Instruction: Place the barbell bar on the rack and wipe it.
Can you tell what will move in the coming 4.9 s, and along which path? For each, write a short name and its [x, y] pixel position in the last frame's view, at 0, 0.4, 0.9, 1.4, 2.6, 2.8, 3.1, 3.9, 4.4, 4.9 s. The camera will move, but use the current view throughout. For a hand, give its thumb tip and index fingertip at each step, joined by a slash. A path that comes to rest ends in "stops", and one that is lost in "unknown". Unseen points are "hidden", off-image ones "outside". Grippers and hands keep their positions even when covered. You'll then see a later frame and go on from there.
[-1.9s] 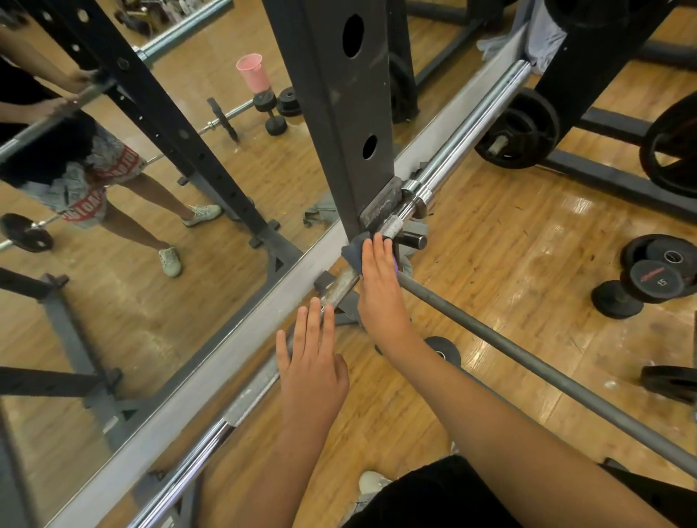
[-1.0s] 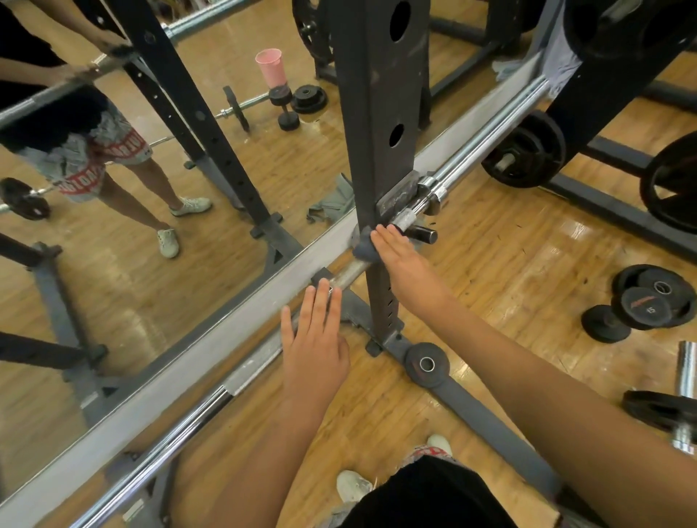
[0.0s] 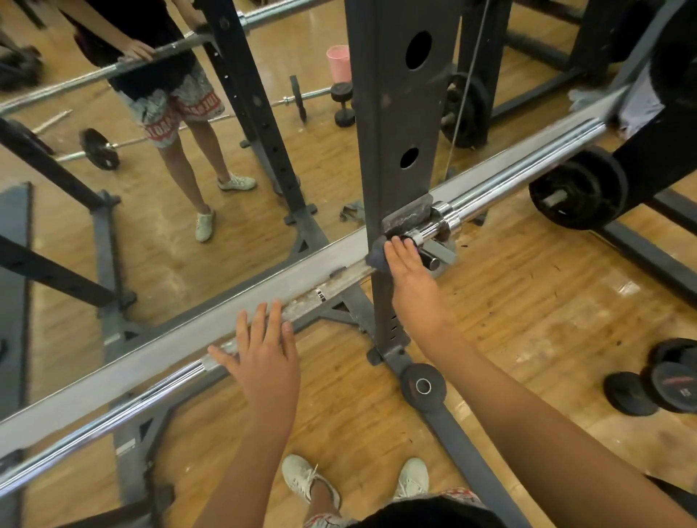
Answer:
purple and grey cleaning cloth: [387, 253] [378, 261] [350, 276] [344, 278] [369, 264] [347, 276] [382, 250] [353, 267] [340, 278] [339, 277]
left hand: [282, 324]/[273, 306] [282, 322]/[275, 305] [283, 322]/[275, 305] [282, 322]/[274, 304] [290, 323]/[276, 306] [292, 330]/[277, 304] [290, 350]/[276, 304] [294, 356]/[280, 306] [293, 354]/[279, 304] [289, 354]/[276, 304]
right hand: [402, 281]/[392, 237] [382, 287]/[366, 243] [360, 304]/[324, 266] [359, 302]/[322, 269] [361, 289]/[369, 252] [339, 298]/[355, 265] [370, 268]/[393, 243] [343, 285]/[363, 257] [331, 298]/[349, 266] [330, 299]/[349, 267]

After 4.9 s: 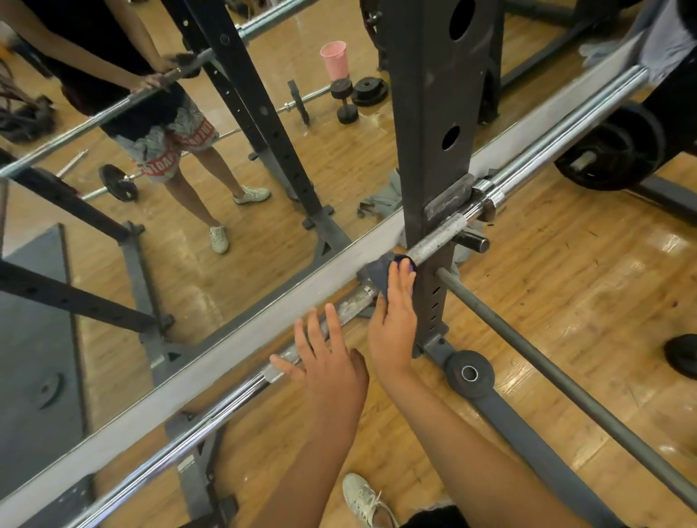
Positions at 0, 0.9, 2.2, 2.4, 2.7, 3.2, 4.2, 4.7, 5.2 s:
purple and grey cleaning cloth: [387, 272] [399, 263] [374, 283] [356, 298] [369, 289] [365, 292] [366, 285] [360, 294] [367, 297]
left hand: [345, 357]/[325, 308] [309, 350]/[300, 329] [322, 371]/[292, 337] [326, 375]/[295, 337] [327, 381]/[296, 337] [325, 384]/[294, 339] [322, 378]/[293, 337] [323, 373]/[293, 335] [323, 371]/[291, 336]
right hand: [380, 296]/[396, 261] [407, 289]/[390, 254] [389, 299]/[361, 272] [375, 317]/[345, 286] [376, 316]/[355, 283] [371, 315]/[352, 282] [388, 281]/[360, 281] [388, 300]/[339, 292] [407, 299]/[346, 296]

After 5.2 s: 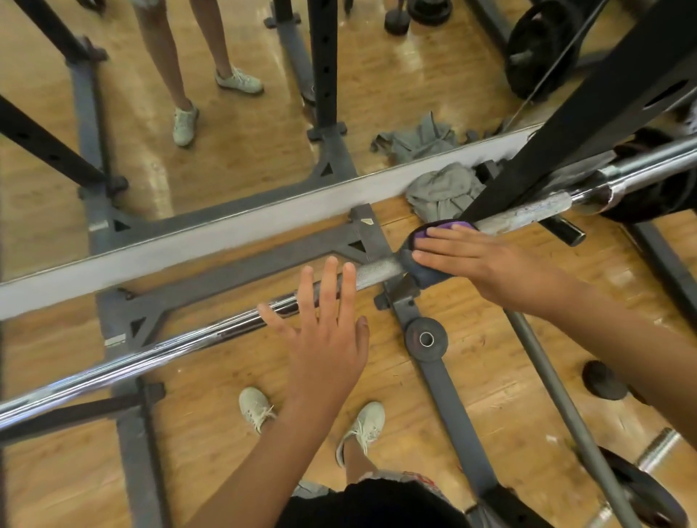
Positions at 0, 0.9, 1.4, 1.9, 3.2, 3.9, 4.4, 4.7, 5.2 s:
purple and grey cleaning cloth: [436, 249] [434, 246] [432, 242] [395, 260] [427, 254] [395, 262] [397, 256] [399, 254] [396, 248]
left hand: [356, 313]/[338, 264] [357, 324]/[342, 266] [321, 342]/[333, 285] [322, 341]/[332, 285] [326, 338]/[332, 284] [294, 339]/[294, 291] stops
right hand: [475, 266]/[420, 240] [427, 281]/[434, 231] [415, 276]/[440, 234] [399, 301]/[394, 251] [436, 282]/[424, 242] [375, 280]/[371, 252] [361, 288]/[356, 247] [373, 298]/[363, 264] [361, 279]/[360, 249]

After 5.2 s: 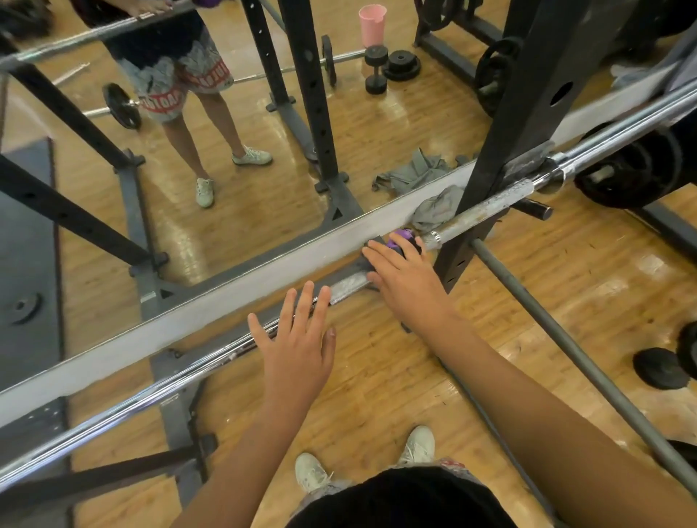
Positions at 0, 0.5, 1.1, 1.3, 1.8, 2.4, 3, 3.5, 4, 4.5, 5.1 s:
purple and grey cleaning cloth: [395, 244] [399, 246] [390, 252] [384, 255] [393, 251] [384, 255] [375, 252] [388, 250] [392, 255] [388, 265] [400, 258]
left hand: [328, 327]/[320, 288] [327, 328]/[319, 290] [328, 333]/[321, 290] [327, 333]/[321, 290] [328, 331]/[320, 289] [329, 331]/[318, 290] [330, 332]/[320, 290] [328, 333]/[319, 290] [325, 337]/[320, 291] [300, 352]/[313, 302] [302, 351]/[312, 302]
right hand: [373, 273]/[368, 251] [378, 266]/[376, 250] [372, 275]/[352, 250] [366, 278]/[354, 258] [369, 275]/[367, 255] [369, 283]/[353, 258] [361, 281]/[354, 249] [376, 277]/[368, 245] [374, 275]/[380, 249] [364, 276]/[381, 255] [375, 272]/[395, 251]

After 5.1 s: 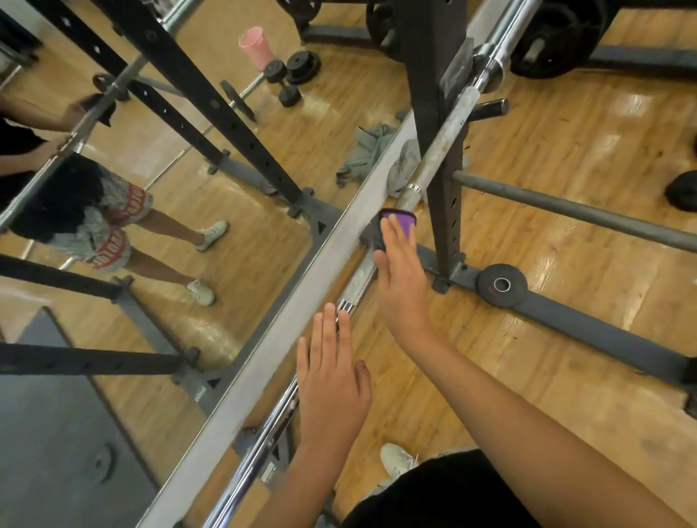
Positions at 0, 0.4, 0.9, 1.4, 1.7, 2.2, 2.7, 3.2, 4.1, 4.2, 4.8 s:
purple and grey cleaning cloth: [393, 228] [395, 226] [389, 231] [377, 253] [378, 252] [376, 254] [361, 260] [337, 297] [332, 303] [330, 304] [327, 308]
left hand: [354, 365]/[337, 315] [353, 364]/[336, 314] [358, 361]/[336, 314] [355, 351]/[336, 313] [302, 361]/[276, 338] [260, 440]/[245, 419] [262, 440]/[247, 419] [257, 440]/[244, 415] [263, 438]/[252, 412] stops
right hand: [378, 254]/[385, 224] [377, 250]/[386, 221] [374, 252]/[382, 223] [365, 276]/[368, 244] [373, 279]/[368, 248] [371, 279]/[368, 247] [366, 292]/[342, 278] [366, 318]/[320, 309] [354, 316]/[322, 312] [348, 326]/[318, 322] [343, 326]/[318, 317]

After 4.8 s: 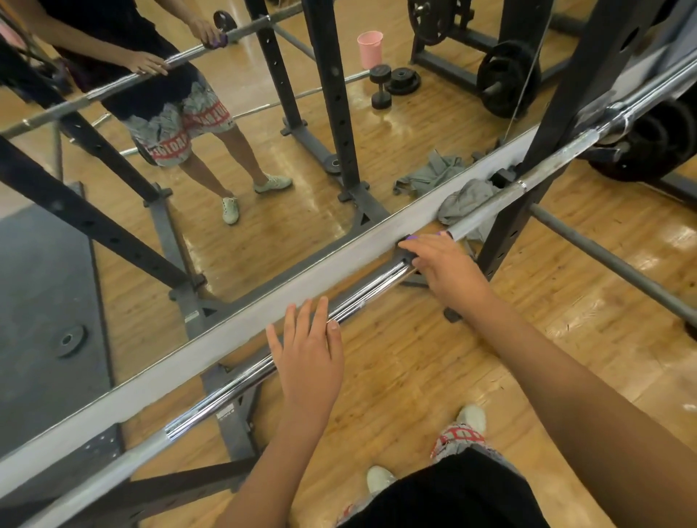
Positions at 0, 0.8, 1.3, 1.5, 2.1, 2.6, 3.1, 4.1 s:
purple and grey cleaning cloth: [416, 244] [430, 238] [423, 259] [406, 272] [402, 271] [405, 267] [434, 237] [389, 268]
right hand: [423, 264]/[404, 249] [424, 257]/[413, 244] [402, 277]/[411, 251] [386, 291]/[392, 261] [385, 281]/[401, 256] [385, 281]/[398, 254] [431, 260]/[425, 232] [407, 302]/[368, 285]

